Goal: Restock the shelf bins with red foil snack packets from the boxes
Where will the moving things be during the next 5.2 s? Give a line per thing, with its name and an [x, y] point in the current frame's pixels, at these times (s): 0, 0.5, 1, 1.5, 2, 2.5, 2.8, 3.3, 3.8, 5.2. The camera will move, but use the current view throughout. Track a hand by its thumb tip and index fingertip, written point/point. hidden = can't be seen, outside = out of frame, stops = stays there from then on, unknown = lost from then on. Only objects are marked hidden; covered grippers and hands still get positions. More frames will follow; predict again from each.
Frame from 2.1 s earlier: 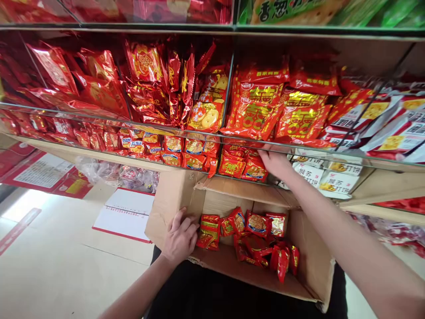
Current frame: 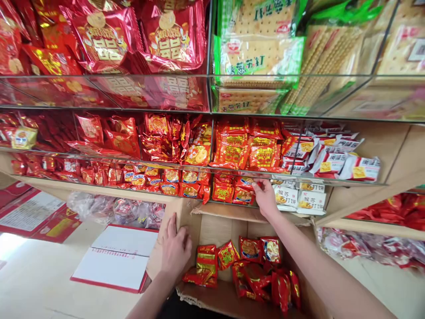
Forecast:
red foil snack packet with gold and green print: [228, 255] [228, 255] [228, 255] [228, 255] [226, 255] [236, 253] [237, 256] [237, 248] [229, 187] [225, 180]
left hand: [187, 235]/[188, 229] [185, 235]/[188, 233] [184, 237]/[188, 234] [186, 236]/[189, 233] [188, 236]/[190, 232] [195, 242]/[197, 227] [241, 267]/[243, 257] [226, 248]/[224, 243] [181, 234]/[184, 226] [181, 237]/[187, 234]

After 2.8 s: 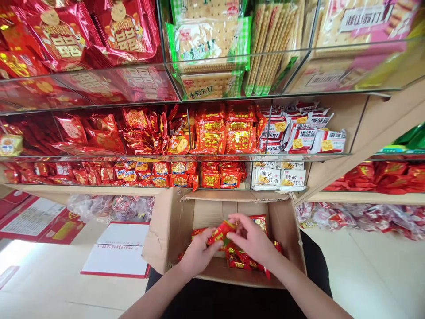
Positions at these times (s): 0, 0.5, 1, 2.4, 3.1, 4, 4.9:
red foil snack packet with gold and green print: [221, 232] [220, 225] [213, 174] [210, 168] [200, 194] [253, 213] [244, 204]
red foil snack packet with gold and green print: [211, 180] [211, 180] [211, 180] [211, 180] [211, 180] [208, 189] [210, 174]
left hand: [222, 240]/[226, 232] [209, 226]/[208, 222] [172, 220]/[174, 213] [173, 223]/[178, 220] [189, 210]/[185, 198] [197, 192]/[201, 186] [213, 183]/[214, 175]
right hand: [231, 235]/[229, 219] [228, 228]/[228, 228] [217, 173]/[220, 168] [215, 168]/[219, 170] [213, 192]/[214, 198] [267, 212]/[266, 211] [258, 208]/[257, 206]

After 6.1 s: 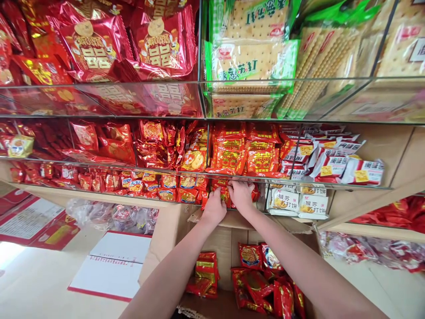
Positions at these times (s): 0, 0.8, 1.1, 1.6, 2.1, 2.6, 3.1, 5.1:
red foil snack packet with blue label: [250, 255] [250, 255] [250, 255] [250, 255] [250, 252] [244, 257] [235, 259] [243, 188]
left hand: [222, 201]/[220, 186] [220, 195]/[213, 176] [222, 196]/[215, 176] [222, 198]/[216, 179] [223, 203]/[218, 182] [229, 266]/[243, 257] [240, 272]/[235, 257] [180, 236]/[173, 218]
right hand: [230, 186]/[229, 186] [233, 190]/[232, 184] [230, 188]/[231, 186] [234, 185]/[233, 187] [245, 264]/[236, 261] [256, 266]/[249, 260] [246, 268]/[245, 242] [247, 180]/[245, 184]

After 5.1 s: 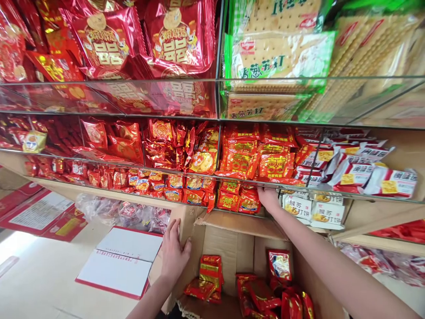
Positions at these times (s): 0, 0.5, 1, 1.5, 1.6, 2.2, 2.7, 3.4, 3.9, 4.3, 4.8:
red foil snack packet with blue label: [260, 293] [260, 293] [261, 291] [267, 276] [269, 278] [265, 293] [253, 268] [259, 192] [252, 191] stops
left hand: [186, 238]/[180, 219] [189, 236]/[180, 218] [189, 236]/[181, 217] [197, 243]/[190, 221] [219, 258]/[213, 231] [262, 292]/[254, 281] [255, 277]/[240, 260] [190, 238]/[190, 223] [188, 240]/[191, 226] stops
right hand: [257, 183]/[254, 187] [273, 220]/[265, 210] [262, 304]/[258, 294] [279, 270]/[270, 271] [285, 271]/[273, 269] [270, 273]/[265, 282] [268, 294]/[263, 276] [266, 188]/[267, 188] [255, 189]/[257, 183] [255, 182]/[252, 185] [257, 195]/[263, 184]

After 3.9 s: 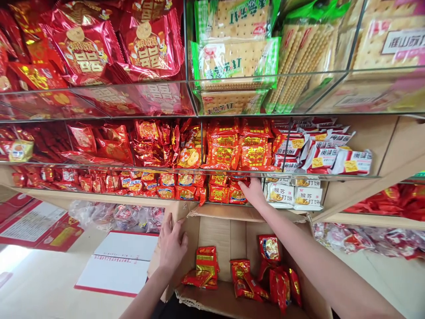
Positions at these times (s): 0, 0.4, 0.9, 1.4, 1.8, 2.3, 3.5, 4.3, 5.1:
red foil snack packet with gold and green print: [240, 271] [240, 271] [240, 271] [240, 271] [240, 271] [240, 275] [240, 269] [240, 198] [241, 209]
left hand: [182, 234]/[183, 221] [181, 235]/[183, 222] [181, 235]/[184, 221] [182, 234]/[184, 221] [182, 233]/[184, 222] [183, 234]/[184, 222] [238, 264]/[235, 254] [201, 214]/[209, 205] [221, 187]/[224, 175]
right hand: [241, 181]/[243, 176] [241, 175]/[239, 178] [243, 186]/[248, 176] [236, 182]/[236, 179] [241, 189]/[239, 184] [243, 283]/[238, 261] [252, 261]/[247, 268] [244, 200]/[246, 196] [234, 190]/[235, 193]

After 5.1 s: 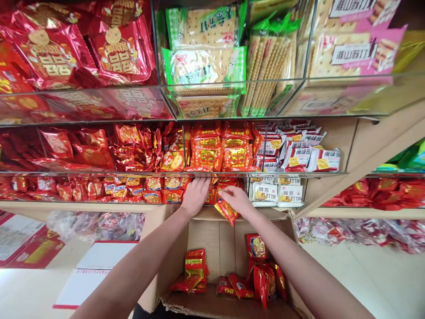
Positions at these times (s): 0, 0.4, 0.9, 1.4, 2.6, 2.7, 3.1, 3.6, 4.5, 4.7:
red foil snack packet with gold and green print: [211, 195] [207, 193] [208, 193] [209, 192] [206, 183] [206, 183] [208, 186] stops
red foil snack packet with gold and green print: [226, 210] [221, 210] [237, 238] [251, 278] [255, 305] [254, 305] [253, 307] [244, 280] [244, 301] [244, 301]
left hand: [208, 189]/[211, 177] [207, 197]/[203, 180] [210, 196]/[201, 188] [207, 184]/[201, 182] [212, 194]/[212, 183] [211, 194]/[210, 186] [210, 196]/[211, 188] [210, 195]/[213, 181] [208, 196]/[211, 186] [207, 196]/[210, 186]
right hand: [219, 191]/[221, 194] [217, 191]/[217, 199] [229, 210]/[226, 212] [241, 246]/[240, 252] [250, 273]/[248, 279] [250, 272]/[248, 279] [247, 278]/[245, 284] [249, 269]/[244, 254] [244, 283]/[241, 278] [246, 288]/[241, 274]

